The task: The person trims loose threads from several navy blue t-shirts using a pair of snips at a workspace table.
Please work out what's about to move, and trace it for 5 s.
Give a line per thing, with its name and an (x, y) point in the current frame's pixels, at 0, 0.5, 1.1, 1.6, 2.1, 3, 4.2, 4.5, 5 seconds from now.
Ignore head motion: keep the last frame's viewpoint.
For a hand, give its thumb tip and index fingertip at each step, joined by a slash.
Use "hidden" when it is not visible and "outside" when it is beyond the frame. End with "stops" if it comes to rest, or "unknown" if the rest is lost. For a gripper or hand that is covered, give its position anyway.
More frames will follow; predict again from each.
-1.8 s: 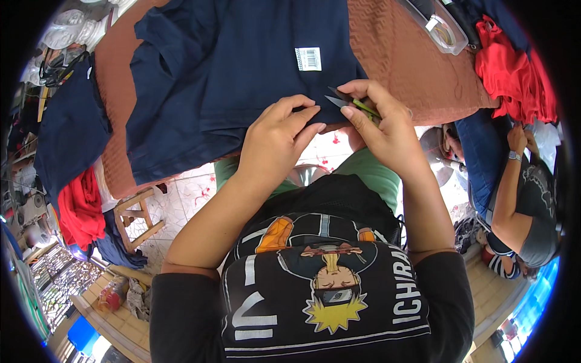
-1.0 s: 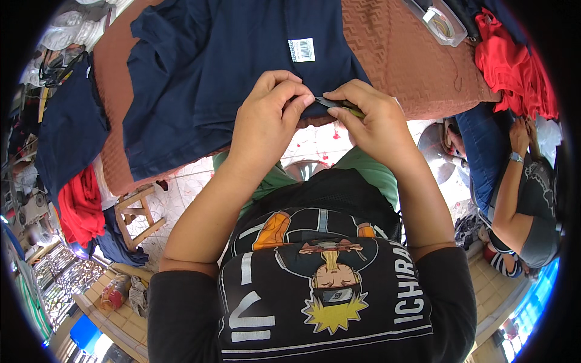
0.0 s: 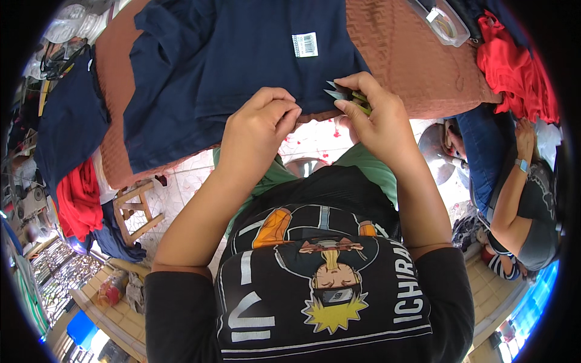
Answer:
navy blue t-shirt: (243, 65) (241, 68) (239, 63) (242, 65) (238, 66) (246, 47) (256, 57) (247, 62) (243, 53)
green-handled thread snips: (350, 95) (325, 109) (389, 64) (334, 90) (327, 93) (428, 122) (353, 71) (345, 67) (345, 87)
left hand: (293, 112)/(292, 105) (296, 117)/(295, 108) (298, 106)/(298, 85) (298, 92)/(293, 89) (297, 90)/(293, 85) (263, 113)/(269, 107) (303, 89)/(306, 109) (311, 106)/(322, 91) (290, 46)/(295, 50)
right hand: (339, 103)/(343, 88) (326, 116)/(322, 100) (393, 72)/(389, 54) (327, 97)/(323, 88) (320, 101)/(315, 87) (413, 141)/(413, 131) (344, 77)/(345, 62) (341, 74)/(338, 59) (334, 89)/(334, 80)

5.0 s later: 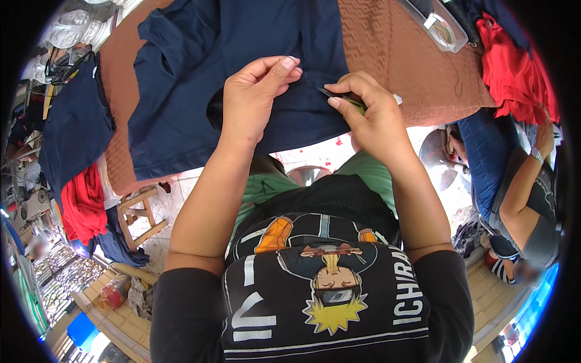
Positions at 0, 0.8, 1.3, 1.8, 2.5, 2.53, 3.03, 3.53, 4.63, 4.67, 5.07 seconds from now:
navy blue t-shirt: (243, 65) (239, 69) (241, 70) (242, 69) (241, 66) (241, 65) (243, 53) (242, 59) (246, 56) (249, 56) (245, 60)
green-handled thread snips: (343, 97) (338, 93) (339, 94) (336, 98) (337, 96) (337, 96) (359, 70) (395, 34) (439, 55) (451, 51) (367, 79)
left hand: (289, 58)/(294, 61) (305, 88)/(296, 66) (303, 74)/(301, 72) (300, 74)/(301, 77) (295, 68)/(296, 73) (295, 68)/(296, 73) (263, 143)/(265, 151) (233, 94)/(216, 70) (189, 66)/(182, 54) (186, 60)/(176, 48) (271, 118)/(266, 94)
right hand: (333, 100)/(333, 90) (331, 96)/(334, 82) (331, 97)/(334, 87) (330, 100)/(333, 92) (330, 100)/(331, 88) (330, 99)/(331, 88) (346, 76)/(352, 63) (386, 44)/(383, 24) (404, 49)/(406, 50) (416, 39)/(415, 42) (350, 82)/(344, 53)

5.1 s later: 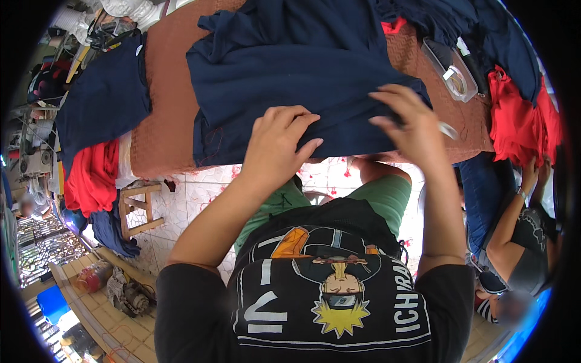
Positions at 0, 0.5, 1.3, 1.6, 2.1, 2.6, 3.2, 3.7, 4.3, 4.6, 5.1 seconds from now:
navy blue t-shirt: (301, 80) (313, 75) (324, 83) (317, 77) (320, 74) (318, 75) (317, 77) (314, 90) (316, 77) (311, 76) (315, 78)
green-handled thread snips: (396, 118) (427, 94) (375, 111) (336, 110) (324, 113) (316, 121) (310, 121) (404, 90) (421, 84) (387, 86) (336, 119)
left hand: (312, 135)/(313, 113) (250, 156)/(263, 140) (289, 283)/(311, 270) (300, 138)/(295, 126) (291, 127)/(289, 116) (288, 120)/(289, 116) (282, 148)/(284, 145) (259, 152)/(258, 144) (240, 86)/(243, 78) (272, 122)/(273, 107) (293, 139)/(291, 130)
right hand: (382, 118)/(382, 93) (416, 89)/(417, 79) (361, 107)/(365, 94) (328, 118)/(335, 98) (320, 120)/(321, 106) (316, 127)/(316, 117) (316, 126)/(314, 114) (417, 98)/(410, 78) (401, 81)/(408, 74) (371, 91)/(377, 73) (323, 122)/(329, 109)

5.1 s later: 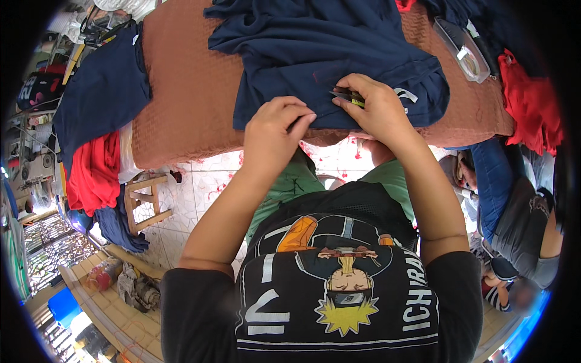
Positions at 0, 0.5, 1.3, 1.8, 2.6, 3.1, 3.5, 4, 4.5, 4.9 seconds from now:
green-handled thread snips: (350, 97) (330, 102) (324, 101) (316, 107) (325, 101) (303, 115) (303, 112) (295, 117) (302, 114) (305, 114)
left hand: (306, 120)/(303, 110) (293, 115)/(296, 101) (284, 120)/(280, 108) (282, 117)/(281, 109) (253, 135)/(244, 132) (287, 132)/(278, 114) (272, 110)/(270, 109) (276, 140)/(272, 135) (282, 129)/(268, 113) (267, 124)/(266, 117)
right hand: (337, 101)/(342, 87) (324, 108)/(326, 91) (317, 110)/(316, 95) (309, 112)/(310, 101) (320, 112)/(316, 97) (300, 120)/(298, 109) stops

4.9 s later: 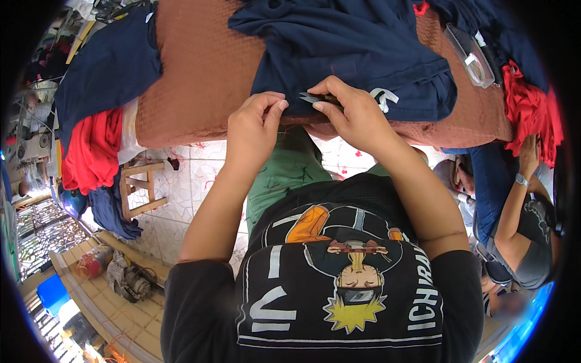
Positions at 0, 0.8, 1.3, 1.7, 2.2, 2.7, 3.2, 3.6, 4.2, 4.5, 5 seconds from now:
green-handled thread snips: (321, 99) (322, 101) (323, 103) (307, 111) (374, 58) (392, 75) (431, 59) (363, 89) (343, 101) (341, 95) (369, 64)
left hand: (281, 107)/(281, 100) (295, 116)/(285, 108) (287, 117)/(285, 113) (291, 120)/(288, 113) (267, 117)/(267, 105) (235, 71)/(239, 65) (253, 67)/(245, 63) (323, 116)/(313, 103) (315, 102)/(312, 100) (315, 105)/(314, 102) (205, 152)/(197, 143)
right hand: (315, 105)/(317, 94) (317, 109)/(317, 94) (319, 112)/(318, 97) (313, 116)/(309, 105) (384, 64)/(380, 46) (391, 85)/(387, 60) (413, 54)/(421, 52) (356, 98)/(358, 79) (342, 107)/(343, 95) (340, 99)/(343, 88) (362, 72)/(364, 55)

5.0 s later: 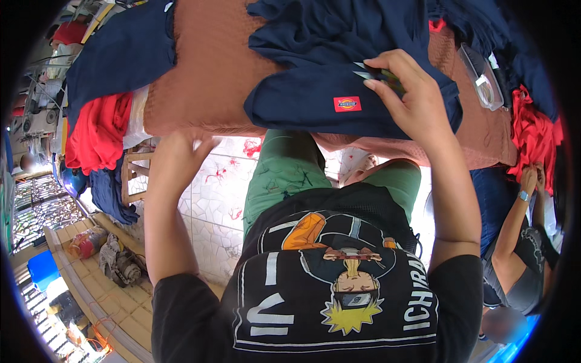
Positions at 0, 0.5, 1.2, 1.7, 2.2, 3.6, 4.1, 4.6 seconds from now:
navy blue t-shirt: (350, 58) (346, 53) (347, 53) (345, 53) (344, 46) (358, 48) stops
green-handled thread snips: (379, 76) (438, 79) (329, 90) (328, 90) (313, 81) (425, 78) (406, 81) (450, 86)
left hand: (210, 147)/(202, 138) (272, 79)/(270, 70) (291, 84)/(288, 76) (279, 72)/(280, 75) (280, 71)/(280, 73) (264, 96)/(269, 86) unknown
right hand: (372, 83)/(376, 67) (429, 94)/(424, 68) (315, 97)/(315, 81) (313, 99)/(317, 79) (309, 89)/(310, 76) (410, 78)/(420, 64) (395, 84)/(406, 68) (436, 81)/(449, 71)

